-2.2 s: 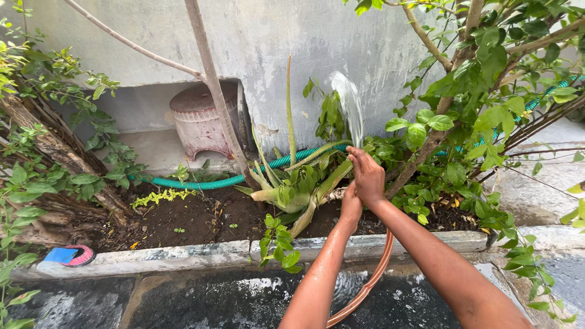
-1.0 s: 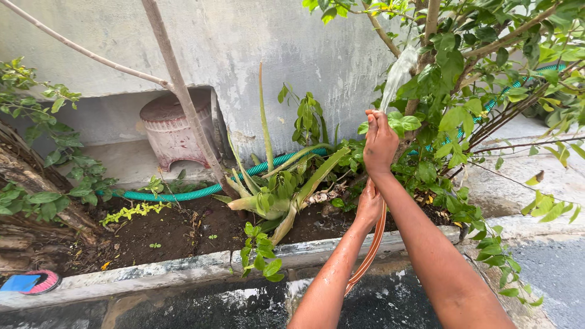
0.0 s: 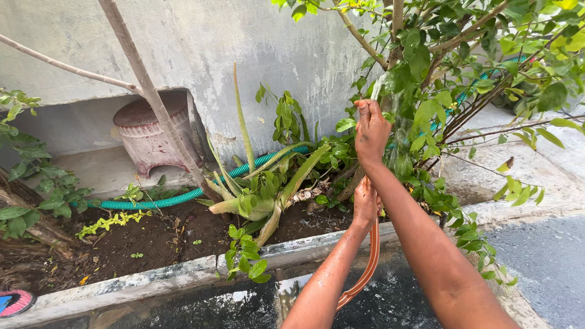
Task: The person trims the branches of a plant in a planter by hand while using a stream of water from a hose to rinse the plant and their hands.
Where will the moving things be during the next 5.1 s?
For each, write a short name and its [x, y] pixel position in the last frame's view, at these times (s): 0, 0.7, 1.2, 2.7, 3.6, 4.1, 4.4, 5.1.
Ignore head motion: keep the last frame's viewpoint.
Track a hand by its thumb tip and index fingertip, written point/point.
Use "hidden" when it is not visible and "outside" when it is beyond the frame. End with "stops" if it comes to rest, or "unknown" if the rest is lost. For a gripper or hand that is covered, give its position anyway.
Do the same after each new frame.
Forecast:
orange striped garden hose: [375, 252] [380, 262] [408, 269] [429, 266] [421, 264] [428, 267] [423, 262] [434, 272]
left hand: [373, 177]/[377, 186] [386, 190]/[388, 199] [424, 214]/[419, 208] [398, 212]/[399, 209] [397, 204]/[399, 201] [394, 206]/[395, 203] [390, 206]/[392, 203] [379, 208]/[382, 206]
right hand: [363, 101]/[356, 104] [367, 118]/[363, 122] [366, 153]/[368, 161] [401, 175]/[401, 156] [399, 165]/[413, 160] [408, 168]/[415, 166] [402, 171]/[402, 160] [404, 177]/[407, 175]

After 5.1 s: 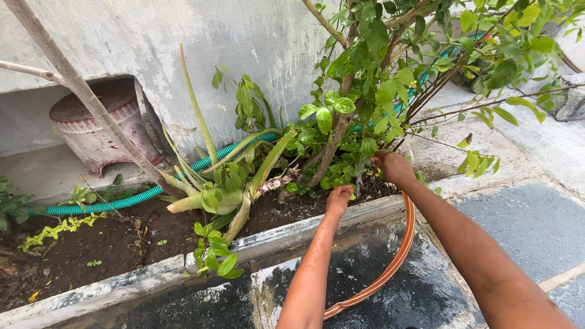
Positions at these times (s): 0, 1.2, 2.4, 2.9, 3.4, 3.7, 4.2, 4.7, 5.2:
orange striped garden hose: [403, 250] [401, 244] [385, 239] [389, 248] [394, 257] [396, 258] [399, 261] [406, 270] [408, 277]
left hand: [349, 192]/[352, 189] [357, 189]/[359, 186] [377, 191]/[379, 184] [390, 195]/[395, 191] [395, 200]/[402, 202] [398, 203]/[404, 204] [401, 204]/[408, 207] [407, 212]/[413, 217] [404, 222]/[410, 225]
right hand: [372, 159]/[375, 156] [380, 152]/[385, 150] [368, 144]/[372, 143] [354, 152]/[356, 152] [365, 155]/[368, 157] [375, 155]/[377, 156] [382, 156]/[384, 157] [378, 169]/[381, 168] [361, 188]/[365, 186]

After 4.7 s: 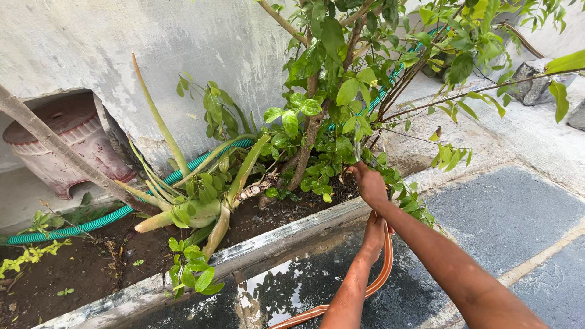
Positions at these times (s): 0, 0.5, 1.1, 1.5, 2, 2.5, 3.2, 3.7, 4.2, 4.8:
orange striped garden hose: [387, 268] [390, 275] [390, 274] [393, 277] [394, 278] [396, 274] [414, 282] [338, 304] [335, 293] [337, 293]
left hand: [384, 210]/[391, 213] [383, 219]/[389, 222] [384, 223]/[387, 224] [389, 225]/[391, 223] [391, 225]/[394, 226] [403, 225]/[405, 229] [432, 242]/[430, 242] [408, 220]/[407, 217] [398, 214]/[395, 210] [401, 220]/[398, 212]
right hand: [353, 167]/[357, 166] [338, 188]/[343, 186] [329, 203]/[333, 201] [345, 189]/[351, 187] [351, 186]/[357, 185] [368, 180]/[373, 181] [392, 196]/[393, 196] [380, 173]/[383, 174] [377, 160]/[380, 160] [377, 169]/[379, 170]

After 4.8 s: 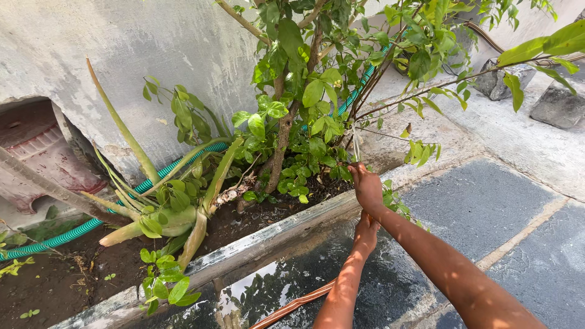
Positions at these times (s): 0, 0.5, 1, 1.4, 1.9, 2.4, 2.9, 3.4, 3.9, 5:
orange striped garden hose: [317, 293] [312, 295] [306, 297] [299, 294] [287, 300] [325, 260] [319, 263] [316, 263] [311, 265] [298, 271]
left hand: [378, 217]/[375, 209] [370, 215]/[363, 199] [361, 207]/[352, 191] [349, 198]/[341, 183] [334, 197]/[327, 186] [323, 200]/[314, 189] [312, 200]/[305, 192] [307, 202]/[303, 197] [266, 198]/[263, 187] [203, 186]/[193, 171]
right hand: [350, 167]/[353, 169] [338, 170]/[340, 167] [329, 165]/[330, 163] [318, 156]/[319, 155] [295, 160]/[297, 156] [277, 164]/[279, 159] [261, 168]/[263, 164] [256, 173]/[257, 168] [264, 172]/[266, 166] [242, 178]/[243, 172]

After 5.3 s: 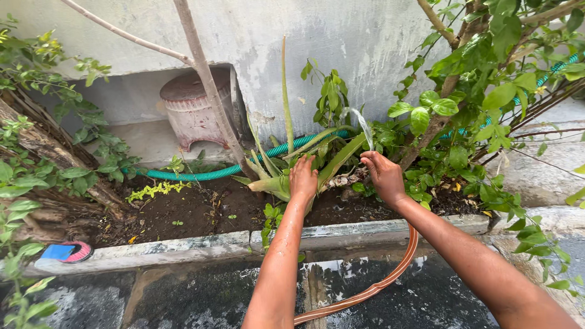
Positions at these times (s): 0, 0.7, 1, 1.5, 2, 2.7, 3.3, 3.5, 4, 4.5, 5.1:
orange striped garden hose: [402, 267] [394, 272] [387, 276] [385, 281] [386, 276] [396, 276] [398, 274] [401, 273] [399, 275] [409, 266] [396, 253]
left hand: [315, 171]/[312, 156] [297, 184]/[301, 171] [307, 178]/[310, 167] [279, 190]/[282, 177] [282, 180]/[283, 167] [290, 176]/[286, 156] [299, 167]/[294, 149] [299, 167]/[293, 150] [297, 170]/[290, 152] [309, 156]/[304, 147] [332, 157]/[327, 133]
right hand: [363, 159]/[364, 156] [339, 168]/[340, 163] [333, 176]/[334, 170] [323, 191]/[324, 184] [317, 207]/[316, 200] [340, 189]/[340, 183] [337, 197]/[338, 189] [343, 195]/[344, 186] [340, 201]/[342, 195] [365, 163]/[368, 161] [360, 137]/[362, 136]

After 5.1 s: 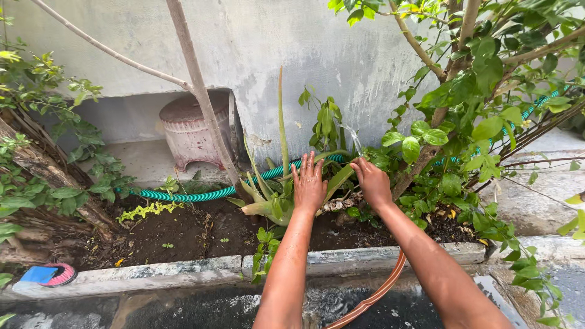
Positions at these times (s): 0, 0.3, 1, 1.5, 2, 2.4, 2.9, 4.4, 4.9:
orange striped garden hose: [388, 283] [383, 282] [378, 270] [370, 274] [367, 282] [370, 284] [383, 271] [395, 273] [395, 275]
left hand: [325, 182]/[320, 159] [329, 184]/[323, 161] [357, 182]/[369, 181] [346, 184]/[355, 182] [349, 190]/[354, 187] [355, 192]/[361, 191] [363, 189]/[369, 188] [369, 200]/[377, 201] [366, 205]/[375, 204]
right hand: [352, 165]/[354, 164] [345, 156]/[348, 156] [339, 144]/[340, 144] [331, 146]/[333, 146] [323, 154]/[326, 154] [326, 157]/[330, 158] [335, 157]/[338, 156] [339, 174]/[343, 171] [334, 179]/[337, 176]

